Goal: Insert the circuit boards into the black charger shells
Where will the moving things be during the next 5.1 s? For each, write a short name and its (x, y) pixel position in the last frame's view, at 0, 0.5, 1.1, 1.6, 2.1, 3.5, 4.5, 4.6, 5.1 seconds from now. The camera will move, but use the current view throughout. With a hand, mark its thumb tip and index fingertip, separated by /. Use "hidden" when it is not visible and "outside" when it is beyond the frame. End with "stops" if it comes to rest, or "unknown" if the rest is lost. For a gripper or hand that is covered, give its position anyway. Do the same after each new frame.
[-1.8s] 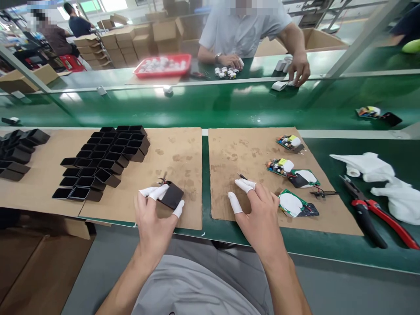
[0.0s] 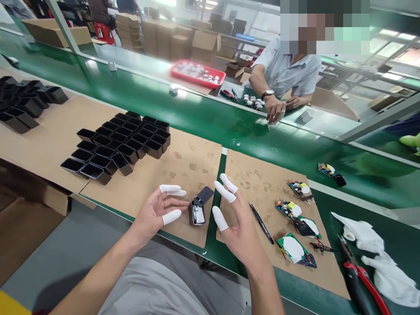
black charger shell: (197, 214) (197, 214) (197, 214) (195, 214) (194, 212) (192, 211) (190, 209) (189, 208) (193, 209)
circuit board with black plug cap: (199, 210) (199, 210) (199, 210) (199, 211) (196, 207) (196, 205) (193, 204) (192, 203) hidden
left hand: (185, 211)/(180, 191) (85, 246)/(78, 246) (127, 264)/(117, 270) (196, 226)/(198, 201) (188, 224)/(194, 209) (171, 192)/(175, 185) stops
right hand: (216, 206)/(214, 182) (215, 206)/(211, 185) (205, 205)/(198, 189) (204, 220)/(200, 206) (197, 222)/(192, 215) (200, 216)/(195, 208) (197, 219)/(188, 209) (196, 218)/(188, 208) (198, 217)/(194, 208)

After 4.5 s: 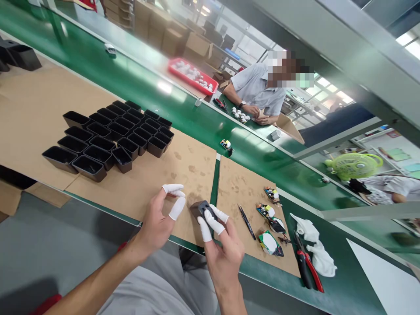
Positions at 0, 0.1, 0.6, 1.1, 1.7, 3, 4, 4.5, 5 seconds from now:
black charger shell: (199, 211) (198, 210) (201, 211) (253, 203) (219, 213) (198, 222) (202, 239) (200, 262) (209, 274)
circuit board with black plug cap: (203, 207) (202, 206) hidden hidden hidden (201, 213) (214, 239) (214, 257) (224, 272)
red and black pliers: (305, 262) (305, 262) (305, 262) (305, 262) (305, 262) (305, 262) hidden (251, 299) (256, 314)
left hand: (182, 195)/(182, 188) (182, 195)/(182, 188) (181, 195)/(181, 188) (180, 199)/(178, 189) (193, 221)/(188, 197) (215, 229)/(199, 213) (213, 256)/(215, 228) (205, 261)/(218, 237) (195, 261)/(231, 254)
right hand: (204, 220)/(199, 211) (204, 219)/(199, 210) (206, 218)/(203, 210) (256, 203)/(248, 194) (233, 212)/(234, 201) (247, 224)/(241, 225) unknown

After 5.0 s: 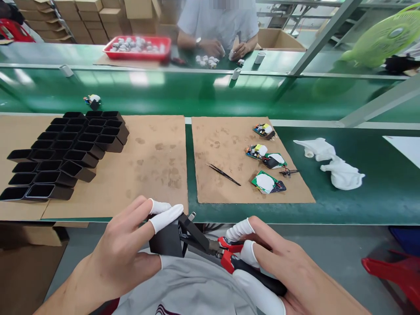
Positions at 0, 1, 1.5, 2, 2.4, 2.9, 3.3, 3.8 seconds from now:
black charger shell: (167, 239) (155, 190) (161, 187) (161, 182) (159, 177) (164, 184) (223, 214) (191, 196)
circuit board with black plug cap: (190, 231) (223, 158) (215, 154) stops
circuit board with black plug cap: (266, 183) (266, 183) (266, 183) (266, 183) (266, 183) (269, 184) (265, 177) (206, 173)
red and black pliers: (233, 258) (260, 176) (246, 166) (271, 151) (220, 136) (222, 141) stops
left hand: (155, 231)/(184, 211) (163, 193)/(156, 172) (172, 194)/(166, 177) (166, 190)/(162, 175) (161, 188)/(158, 166) (167, 193)/(162, 173) (204, 214)/(215, 191) (198, 207)/(191, 177)
right hand: (232, 267)/(232, 272) (261, 178)/(263, 187) (249, 168)/(256, 177) (269, 159)/(274, 166) (224, 135)/(228, 140) (264, 184)/(275, 180) (278, 182)/(267, 164) (204, 185)/(201, 151)

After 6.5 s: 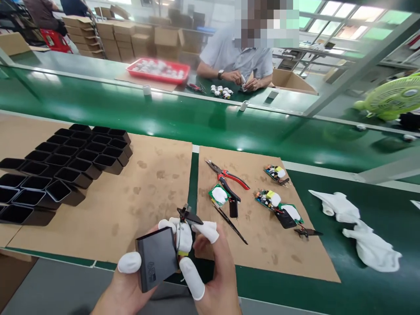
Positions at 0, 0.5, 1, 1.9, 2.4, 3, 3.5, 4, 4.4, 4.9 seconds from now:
black charger shell: (157, 258) (177, 243) (178, 238) (175, 239) (176, 239) (179, 244) stops
circuit board with black plug cap: (184, 236) (208, 231) (190, 236) (185, 237) (183, 238) (182, 242) (181, 236) stops
left hand: (134, 254)/(169, 225) (184, 270)/(179, 223) (184, 252)/(182, 216) (181, 253)/(182, 215) (183, 253)/(183, 215) (184, 258)/(183, 222) (180, 250)/(184, 221) unknown
right hand: (182, 255)/(189, 228) (209, 251)/(207, 212) (194, 258)/(194, 217) (185, 264)/(188, 218) (177, 261)/(178, 217) (185, 245)/(183, 217) (168, 254)/(176, 215) (196, 236)/(197, 231) (175, 261)/(185, 218) (174, 256)/(176, 224)

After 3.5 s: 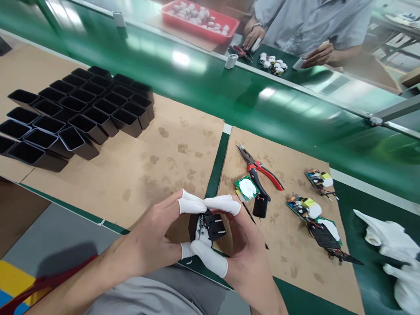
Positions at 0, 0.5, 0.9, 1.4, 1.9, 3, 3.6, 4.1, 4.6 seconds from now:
circuit board with black plug cap: (205, 231) (205, 232) (205, 232) (204, 230) (206, 228) (210, 235) (240, 265) (214, 250) (208, 246)
right hand: (186, 245)/(203, 205) (221, 234)/(228, 231) (189, 250)/(208, 208) (189, 246)/(198, 213) (220, 220)/(209, 210) (195, 257)/(217, 212) (231, 308)/(249, 233) (210, 282)/(232, 224) (202, 278)/(225, 227)

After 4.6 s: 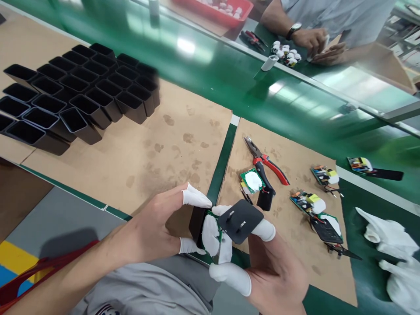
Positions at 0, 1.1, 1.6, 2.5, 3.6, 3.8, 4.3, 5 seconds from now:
black charger shell: (198, 226) (198, 227) (199, 227) (197, 259) (118, 269) (171, 210) (218, 180) (213, 182)
circuit board with black plug cap: (216, 235) (213, 234) (209, 231) (203, 259) (160, 250) (200, 203) (234, 188) (229, 190)
left hand: (202, 241)/(214, 209) (206, 247)/(215, 211) (197, 239)/(215, 208) (197, 282)/(206, 244) (115, 269)/(135, 270) (178, 238)/(190, 208) (222, 209)/(234, 175) (217, 211)/(231, 177)
right hand: (207, 266)/(235, 217) (206, 256)/(228, 214) (195, 249)/(207, 215) (212, 232)/(217, 212) (156, 262)/(167, 239) (192, 213)/(202, 201) (224, 196)/(230, 178) (219, 197)/(225, 177)

